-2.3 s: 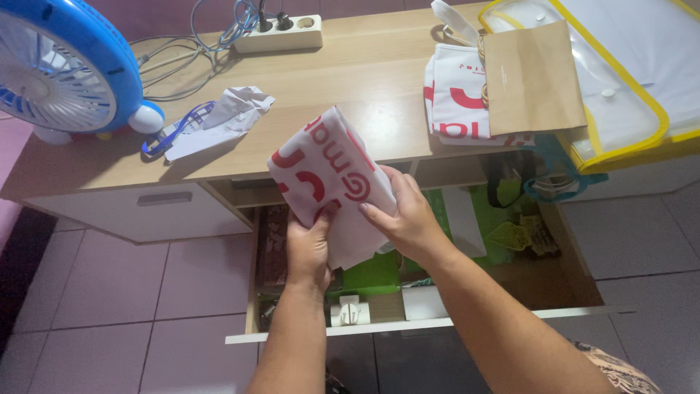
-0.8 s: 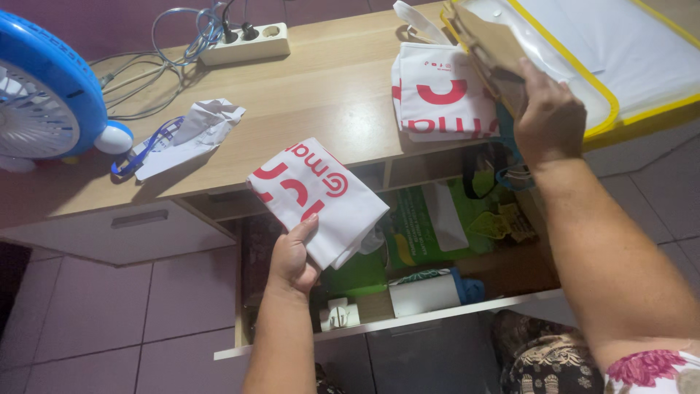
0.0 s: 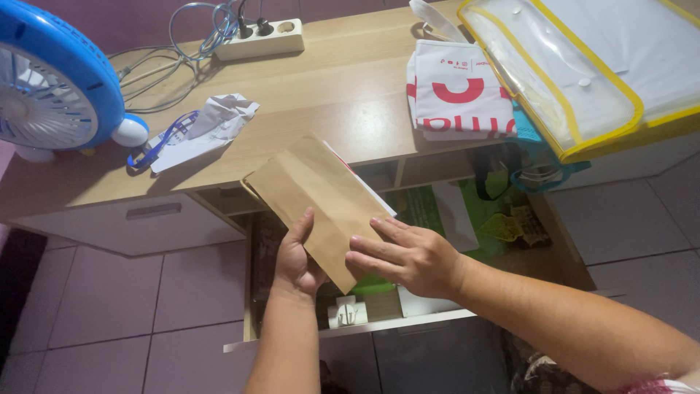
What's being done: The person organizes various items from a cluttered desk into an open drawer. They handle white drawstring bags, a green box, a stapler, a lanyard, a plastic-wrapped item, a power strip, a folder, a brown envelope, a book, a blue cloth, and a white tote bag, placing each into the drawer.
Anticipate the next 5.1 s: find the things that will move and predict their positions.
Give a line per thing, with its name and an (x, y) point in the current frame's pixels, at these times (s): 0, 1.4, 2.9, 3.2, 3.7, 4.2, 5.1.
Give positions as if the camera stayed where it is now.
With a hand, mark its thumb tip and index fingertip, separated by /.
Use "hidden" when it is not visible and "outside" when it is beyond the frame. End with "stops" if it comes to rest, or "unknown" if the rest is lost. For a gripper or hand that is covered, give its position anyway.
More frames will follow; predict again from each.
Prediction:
brown paper bag: (318, 208) (317, 288) (371, 235) (445, 224) (447, 224) (450, 224) (484, 213)
plain white bag with cut-out handle: (379, 224) (379, 224) (379, 224) (379, 224) (370, 209) (366, 213) (420, 243)
left hand: (303, 208)/(328, 197) (293, 246)/(296, 240) (351, 260)/(335, 250) (357, 240)/(357, 247) (348, 231)/(354, 230) (345, 226)/(349, 233) (414, 259)/(419, 262)
right hand: (373, 263)/(348, 255) (331, 283)/(327, 261) (387, 226)/(404, 219) (453, 222)/(452, 213) (456, 222)/(458, 211) (462, 221)/(468, 212) (502, 207)/(497, 205)

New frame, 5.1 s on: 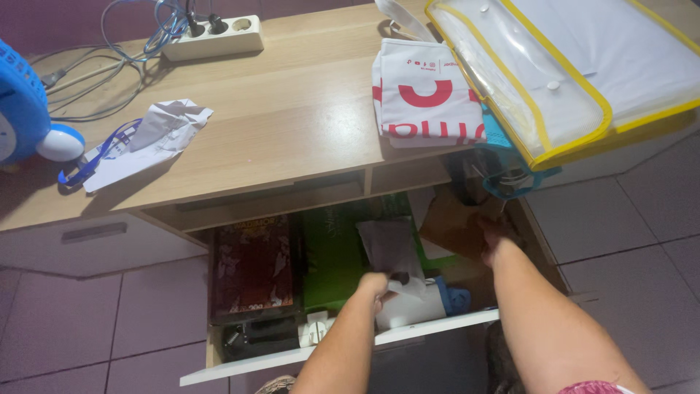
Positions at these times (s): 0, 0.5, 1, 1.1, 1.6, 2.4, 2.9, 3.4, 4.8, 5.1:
brown paper bag: (456, 223) (354, 245) (322, 240) (319, 238) (326, 238) (328, 244) (344, 275) (344, 275) hidden hidden
white tote bag with red lettering and long handles: (428, 93) (428, 93) (428, 93) (428, 93) (428, 93) (428, 93) (430, 91) (316, 178) (340, 245) (338, 237)
plain white bag with cut-out handle: (393, 256) (403, 305) stops
left hand: (390, 269)/(394, 272) (333, 257)/(324, 265) (351, 288)/(337, 289) (350, 289)/(335, 287) (346, 285)/(336, 260) (350, 266)/(336, 271) (329, 249)/(324, 235) (246, 228)/(301, 195) (295, 229)/(297, 213) (332, 252)/(324, 233)
right hand: (476, 214)/(471, 212) (368, 230)/(369, 223) (341, 231)/(349, 218) (342, 231)/(349, 215) (347, 244)/(344, 221) (417, 147)/(430, 118) (470, 139)/(462, 122) (391, 190)/(378, 186) (352, 217)/(349, 197) (352, 269)/(335, 173)

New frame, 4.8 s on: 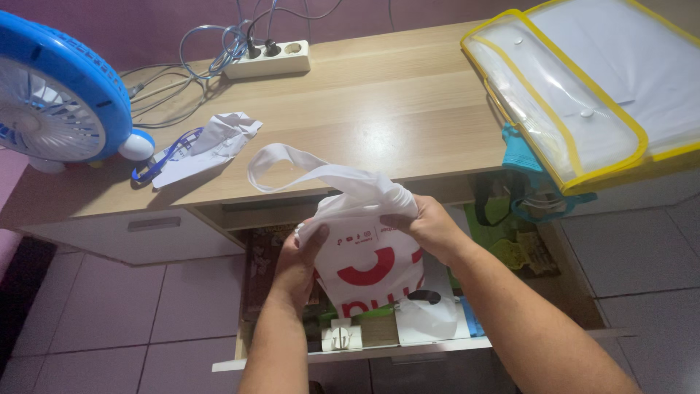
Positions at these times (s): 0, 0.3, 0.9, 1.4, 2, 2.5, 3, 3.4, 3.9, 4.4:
white tote bag with red lettering and long handles: (366, 250) (365, 241) (359, 286) (363, 245) (355, 234) (356, 239) (368, 242) (377, 246) (384, 240) (382, 271)
left hand: (326, 230)/(328, 217) (359, 255)/(352, 237) (377, 271)/(359, 243) (337, 248)/(327, 228) (333, 257)/(340, 245) (358, 255)/(366, 253) (375, 267)/(382, 258) (374, 268)/(381, 260) (368, 260)/(368, 253) (346, 263)/(357, 246)
right hand: (379, 222)/(377, 204) (378, 272)/(366, 180) (357, 267)/(346, 240) (377, 233)/(368, 200) (379, 224)/(368, 207) (374, 237)/(365, 231) (386, 246)/(388, 230) (398, 231)/(387, 225) (393, 206)/(393, 201) (399, 280)/(365, 223)

